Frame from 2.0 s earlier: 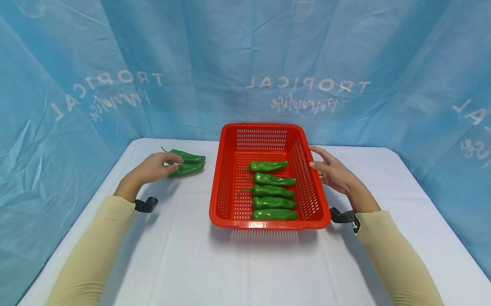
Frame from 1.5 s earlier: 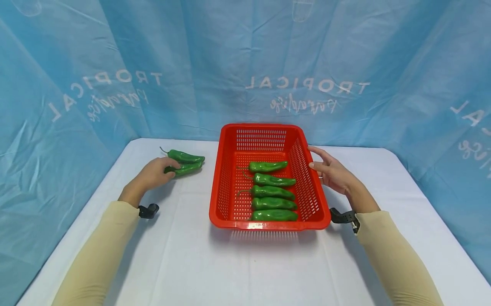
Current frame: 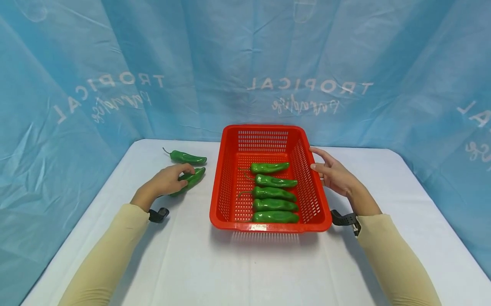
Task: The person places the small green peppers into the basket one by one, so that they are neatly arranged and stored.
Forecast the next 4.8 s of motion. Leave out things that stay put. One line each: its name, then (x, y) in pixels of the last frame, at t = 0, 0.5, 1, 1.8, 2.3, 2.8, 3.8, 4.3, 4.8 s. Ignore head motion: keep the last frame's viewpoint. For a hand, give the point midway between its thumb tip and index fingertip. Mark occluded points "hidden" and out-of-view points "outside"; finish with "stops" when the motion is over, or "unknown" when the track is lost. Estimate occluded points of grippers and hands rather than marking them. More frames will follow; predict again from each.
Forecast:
small green pepper: (188, 182) (188, 183) (188, 183) (186, 183) (177, 173) (207, 154) (241, 139) (251, 138) (260, 143)
left hand: (191, 179) (192, 179) (192, 179) (190, 178) (178, 169) (209, 152) (245, 136) (255, 135) (265, 139)

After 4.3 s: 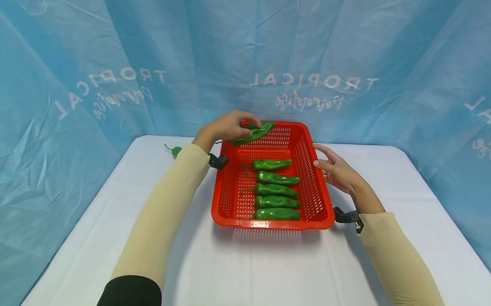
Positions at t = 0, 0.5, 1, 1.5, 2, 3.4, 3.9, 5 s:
small green pepper: (253, 135) (262, 139) (268, 144) (269, 148) (269, 152) (276, 159) (272, 156) (272, 156)
left hand: (257, 132) (267, 136) (271, 140) (272, 144) (272, 149) (277, 157) (277, 147) (204, 132)

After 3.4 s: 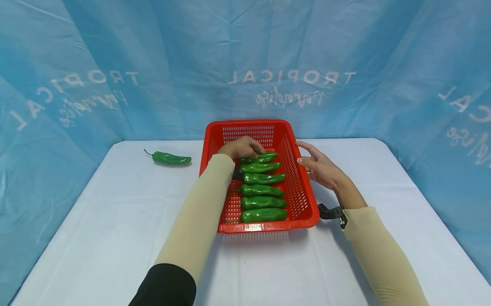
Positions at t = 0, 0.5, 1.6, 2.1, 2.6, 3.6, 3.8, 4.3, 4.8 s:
small green pepper: (171, 159) (171, 159) (171, 159) (170, 162) (168, 169) (168, 163) (167, 159) (171, 143) (194, 133)
left hand: (261, 155) (260, 146) (184, 134) (173, 158) (173, 165) (176, 159) (175, 154) (180, 138) (204, 127)

